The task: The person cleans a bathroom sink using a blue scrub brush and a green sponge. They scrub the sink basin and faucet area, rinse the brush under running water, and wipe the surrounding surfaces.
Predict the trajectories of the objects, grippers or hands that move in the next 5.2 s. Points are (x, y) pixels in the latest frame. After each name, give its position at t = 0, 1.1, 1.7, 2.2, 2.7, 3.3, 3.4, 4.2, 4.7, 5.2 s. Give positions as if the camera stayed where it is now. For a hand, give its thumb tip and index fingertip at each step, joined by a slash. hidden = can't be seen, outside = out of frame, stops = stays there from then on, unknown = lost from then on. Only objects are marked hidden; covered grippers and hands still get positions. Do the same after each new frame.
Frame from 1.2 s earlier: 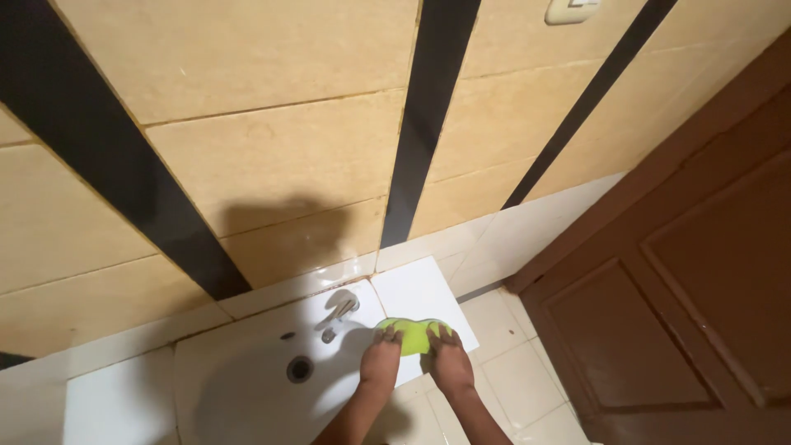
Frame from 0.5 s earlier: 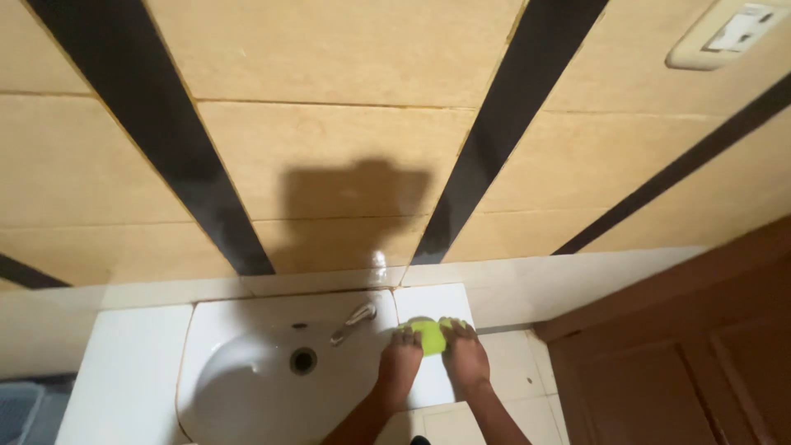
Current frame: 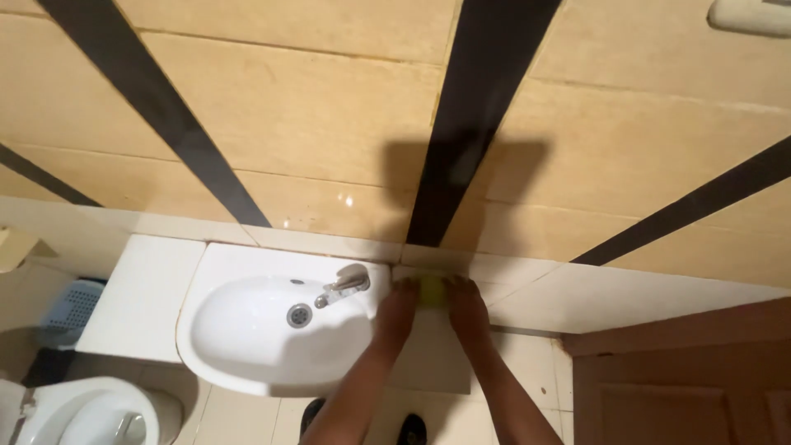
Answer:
green sponge: (431, 290) (428, 356) (426, 358) (434, 345) (539, 368) (603, 440) outside outside outside outside
left hand: (407, 300)/(413, 285) (407, 356)/(414, 340) (404, 355)/(410, 341) (411, 348)/(415, 335) (494, 367)/(511, 340) (552, 433)/(581, 411) (558, 444)/(586, 424) outside outside outside
right hand: (456, 298)/(446, 281) (448, 371)/(447, 342) (450, 372)/(445, 345) (458, 375)/(449, 355) (562, 406)/(582, 374) outside outside outside outside outside

